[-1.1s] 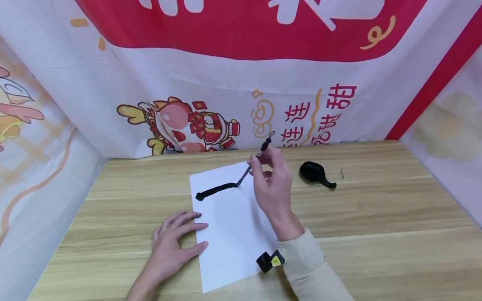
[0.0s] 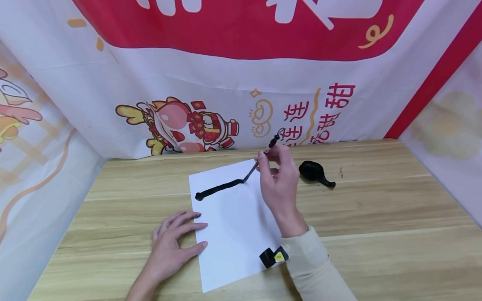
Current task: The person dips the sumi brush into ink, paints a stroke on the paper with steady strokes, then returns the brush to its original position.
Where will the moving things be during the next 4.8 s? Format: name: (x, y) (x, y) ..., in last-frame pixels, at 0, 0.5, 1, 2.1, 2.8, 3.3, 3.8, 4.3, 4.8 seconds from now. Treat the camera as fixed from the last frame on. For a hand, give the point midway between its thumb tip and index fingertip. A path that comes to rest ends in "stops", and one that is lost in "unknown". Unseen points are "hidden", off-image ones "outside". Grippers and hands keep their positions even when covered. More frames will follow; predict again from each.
calligraphy brush with brown handle: (261, 159) (261, 159) (262, 158) (262, 159) (270, 155) (266, 154) (269, 155) (268, 155) (261, 169)
right hand: (259, 150) (260, 150) (260, 150) (258, 151) (268, 146) (260, 149) (266, 147) (266, 148) (249, 168)

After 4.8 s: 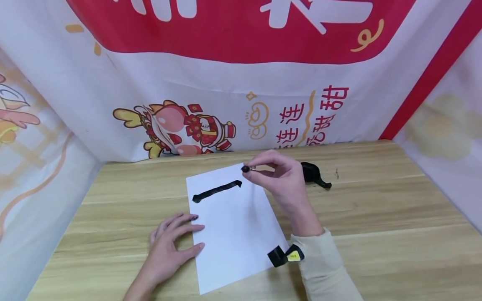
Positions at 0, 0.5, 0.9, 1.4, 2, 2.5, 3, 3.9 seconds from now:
calligraphy brush with brown handle: (256, 171) (248, 176) (249, 176) (260, 189) (311, 207) (322, 213) (320, 216) (320, 217)
right hand: (245, 170) (243, 174) (242, 175) (252, 188) (302, 208) (311, 216) stops

